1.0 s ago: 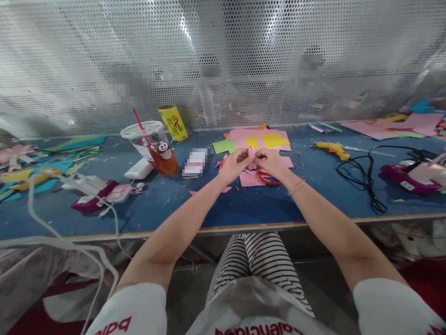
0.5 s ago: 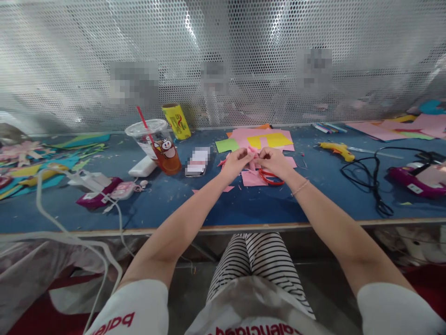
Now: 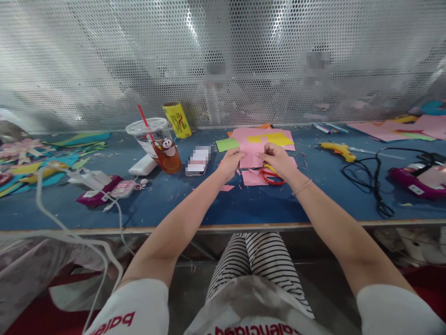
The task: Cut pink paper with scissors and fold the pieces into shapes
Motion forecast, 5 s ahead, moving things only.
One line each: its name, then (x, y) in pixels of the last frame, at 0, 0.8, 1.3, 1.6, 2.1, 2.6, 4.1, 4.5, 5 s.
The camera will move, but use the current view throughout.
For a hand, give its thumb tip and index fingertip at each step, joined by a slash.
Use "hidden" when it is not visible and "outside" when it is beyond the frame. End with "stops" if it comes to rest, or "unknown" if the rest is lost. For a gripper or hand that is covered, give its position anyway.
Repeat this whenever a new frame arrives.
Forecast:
left hand: (248, 156)/(246, 155) (249, 157)/(250, 152) (251, 154)/(251, 150) (252, 157)/(253, 147) (252, 153)/(252, 145) (253, 154)/(253, 144) (254, 155)/(255, 149) (253, 156)/(254, 150) (254, 154)/(255, 145)
right hand: (257, 155)/(267, 155) (264, 151)/(264, 151) (262, 153)/(261, 151) (266, 148)/(263, 146) (264, 153)/(257, 152) (261, 155)/(256, 154) (259, 160)/(254, 157) (257, 161)/(256, 153) (256, 161)/(257, 154)

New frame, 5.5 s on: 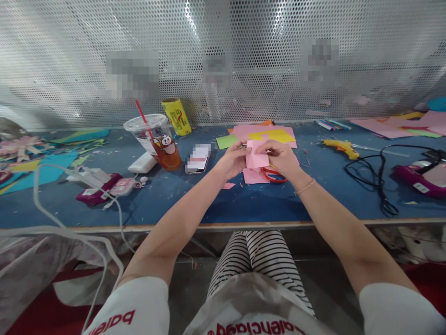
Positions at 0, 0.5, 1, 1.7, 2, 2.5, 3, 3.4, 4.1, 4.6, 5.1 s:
small creased pink paper square: (256, 154) (258, 154) (260, 160) (261, 162) (261, 164) (261, 165) (260, 163) (261, 163) (262, 160) (262, 159) (263, 155)
left hand: (252, 150)/(251, 142) (252, 152)/(251, 144) (255, 156)/(254, 150) (256, 164)/(258, 150) (255, 163)/(259, 150) (255, 165)/(257, 149) (255, 161)/(256, 148) (257, 160)/(255, 146) stops

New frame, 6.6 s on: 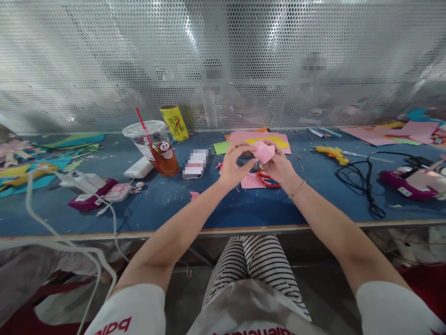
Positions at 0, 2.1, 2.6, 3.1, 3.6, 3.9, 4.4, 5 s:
left hand: (258, 160)/(256, 152) (265, 171)/(263, 150) (264, 170)/(264, 151) (266, 173)/(266, 150) (260, 167)/(265, 150) (258, 166)/(265, 149) (263, 166)/(262, 148) (262, 166)/(264, 158)

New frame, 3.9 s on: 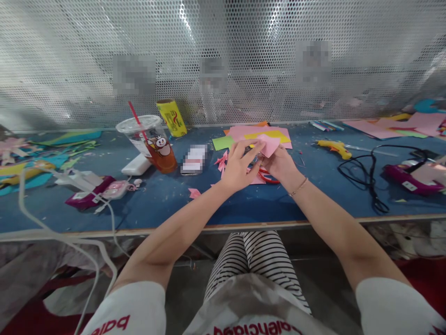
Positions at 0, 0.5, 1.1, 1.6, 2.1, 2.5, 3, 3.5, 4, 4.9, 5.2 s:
small creased pink paper square: (269, 144) (268, 143) (269, 143) (261, 147) stops
left hand: (258, 161)/(265, 144) (263, 162)/(262, 142) (262, 162)/(263, 153) (255, 153)/(249, 150) (254, 152)/(252, 149) (254, 151)/(253, 149) (253, 152)/(253, 151) (254, 153)/(251, 149) (250, 151)/(250, 147) (250, 148)/(246, 144) (255, 153)/(253, 147)
right hand: (265, 144)/(266, 139) (265, 144)/(267, 141) (264, 145)/(267, 141) (257, 148)/(259, 147) (254, 153)/(258, 150) (254, 150)/(258, 148) (253, 150)/(254, 153) (253, 151)/(256, 151) (254, 149)/(257, 147) stops

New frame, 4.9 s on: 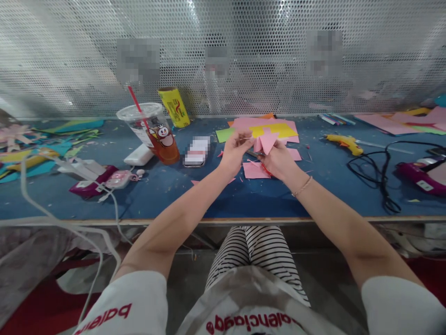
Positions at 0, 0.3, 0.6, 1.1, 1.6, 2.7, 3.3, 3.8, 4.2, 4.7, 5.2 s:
small creased pink paper square: (266, 142) (267, 141) (267, 140) (262, 144) (261, 145) (254, 141) (255, 139) (254, 142) (254, 144) (255, 146) (257, 147)
left hand: (256, 140)/(252, 136) (261, 145)/(259, 139) (262, 145)/(258, 142) (261, 145)/(258, 143) (259, 147)/(255, 144) (251, 146)/(247, 142) (254, 143)/(254, 142) (257, 149)/(255, 144) (257, 148)/(257, 144) (260, 151)/(259, 147) (260, 147)/(258, 143)
right hand: (258, 141)/(262, 141) (260, 138)/(263, 143) (260, 140)/(262, 139) (261, 148)/(263, 152) (262, 142)/(261, 148) (263, 144)/(260, 146) (262, 143)/(260, 146) (262, 144)/(260, 145) (261, 144)/(258, 145) (261, 146)/(259, 148) (262, 147)/(262, 148)

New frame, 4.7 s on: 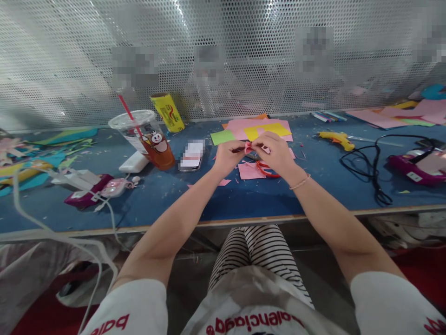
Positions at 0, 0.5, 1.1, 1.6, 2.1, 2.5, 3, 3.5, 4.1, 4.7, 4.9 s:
right hand: (253, 147)/(252, 149) (254, 148)/(255, 149) (256, 148)/(254, 146) (256, 154)/(249, 148) (255, 153)/(247, 145) (258, 151)/(251, 139) (255, 153)/(253, 150) stops

